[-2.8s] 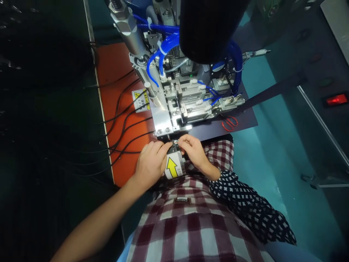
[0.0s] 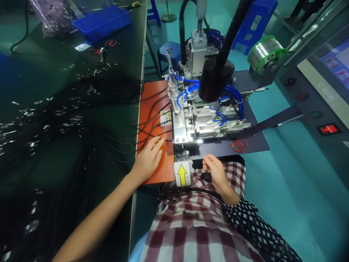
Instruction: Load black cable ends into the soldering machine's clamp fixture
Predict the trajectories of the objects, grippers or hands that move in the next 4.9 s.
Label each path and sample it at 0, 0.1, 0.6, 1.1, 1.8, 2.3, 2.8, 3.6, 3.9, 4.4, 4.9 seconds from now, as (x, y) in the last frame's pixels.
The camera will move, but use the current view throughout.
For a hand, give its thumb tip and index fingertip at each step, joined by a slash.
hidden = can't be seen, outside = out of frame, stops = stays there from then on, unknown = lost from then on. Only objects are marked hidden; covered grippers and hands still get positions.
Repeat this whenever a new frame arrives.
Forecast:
thin black cable: (148, 134) (154, 138) stops
thin black cable: hidden hidden hidden (167, 183) (184, 179) (148, 178) (149, 177) (145, 179) stops
left hand: (159, 151)/(163, 140) (157, 169)/(165, 162) (153, 193)/(157, 198) (151, 187)/(158, 184) (184, 185)/(187, 185) (189, 171)/(195, 168) (194, 170)/(192, 173) (190, 166)/(188, 167) stops
right hand: (204, 156)/(204, 162) (207, 156)/(206, 162) (206, 160)/(206, 164) (209, 175)/(194, 170) (195, 179)/(192, 180) (202, 166)/(199, 167) (199, 168)/(198, 170) (188, 167)/(191, 172) (187, 168)/(191, 173) (191, 164)/(190, 166) (190, 164)/(191, 167)

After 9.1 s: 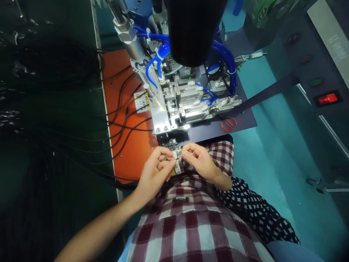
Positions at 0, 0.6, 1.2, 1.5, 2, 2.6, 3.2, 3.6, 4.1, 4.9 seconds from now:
thin black cable: (127, 180) (122, 171) (124, 169) stops
left hand: (176, 160)/(172, 158) (161, 149)/(171, 144) (163, 149)/(171, 142) (161, 149)/(171, 143) (162, 151)/(171, 143) stops
right hand: (181, 152)/(185, 157) (176, 138)/(179, 142) (176, 138)/(178, 142) (176, 137)/(179, 142) (176, 137)/(178, 142) (176, 137)/(178, 141) (177, 138)/(179, 142) (178, 138)/(180, 142) (178, 140)/(179, 144) (179, 141)/(179, 144)

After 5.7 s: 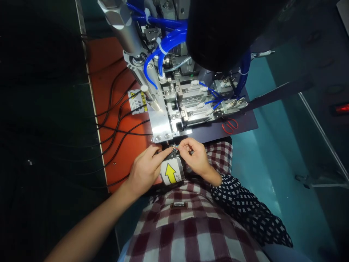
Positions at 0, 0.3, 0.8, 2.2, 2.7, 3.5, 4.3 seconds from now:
right hand: (180, 147)/(180, 150) (180, 146)/(180, 149) (180, 146)/(180, 149) (177, 145)/(176, 144) (178, 144)/(178, 147) (180, 142)/(182, 147) (177, 142)/(179, 149)

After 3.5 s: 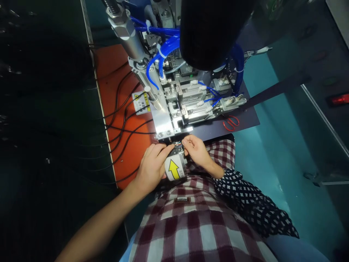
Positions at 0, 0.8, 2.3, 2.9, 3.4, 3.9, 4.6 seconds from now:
thin black cable: (127, 177) (127, 177) (129, 163) (131, 153) (132, 132) stops
left hand: (164, 155)/(173, 146) (164, 156)/(173, 147) (150, 170)/(148, 153) (149, 162)/(146, 145) (142, 190)/(142, 193) (98, 209)/(109, 200) (186, 178)/(190, 177)
right hand: (182, 140)/(184, 145) (179, 140)/(181, 146) (179, 143)/(181, 146) (193, 142)/(193, 147) (204, 145)/(204, 151) (194, 163)/(192, 154) (190, 171)/(188, 170)

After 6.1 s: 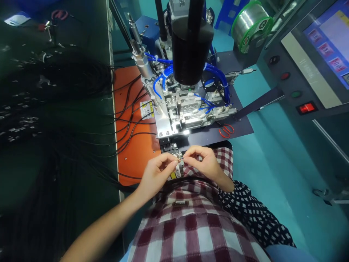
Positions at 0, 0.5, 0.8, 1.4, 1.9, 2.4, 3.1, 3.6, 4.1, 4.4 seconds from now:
thin black cable: (131, 177) (132, 177) (130, 174) (131, 166) (132, 176) (130, 176) (129, 178) stops
left hand: (178, 161)/(178, 165) (178, 162)/(177, 166) (172, 167)/(176, 166) (170, 166)/(176, 163) (175, 163)/(176, 166) (176, 163)/(176, 165) (175, 161)/(174, 161) (174, 158)/(176, 156) (174, 162)/(175, 161) (174, 162)/(174, 162)
right hand: (183, 158)/(185, 160) (184, 161)/(184, 165) (185, 159)/(186, 164) (186, 159)/(184, 163) (183, 166)/(177, 160) (178, 159)/(178, 161) (175, 162)/(177, 164) (175, 161)/(176, 164) (177, 160)/(178, 161) (176, 162)/(178, 163)

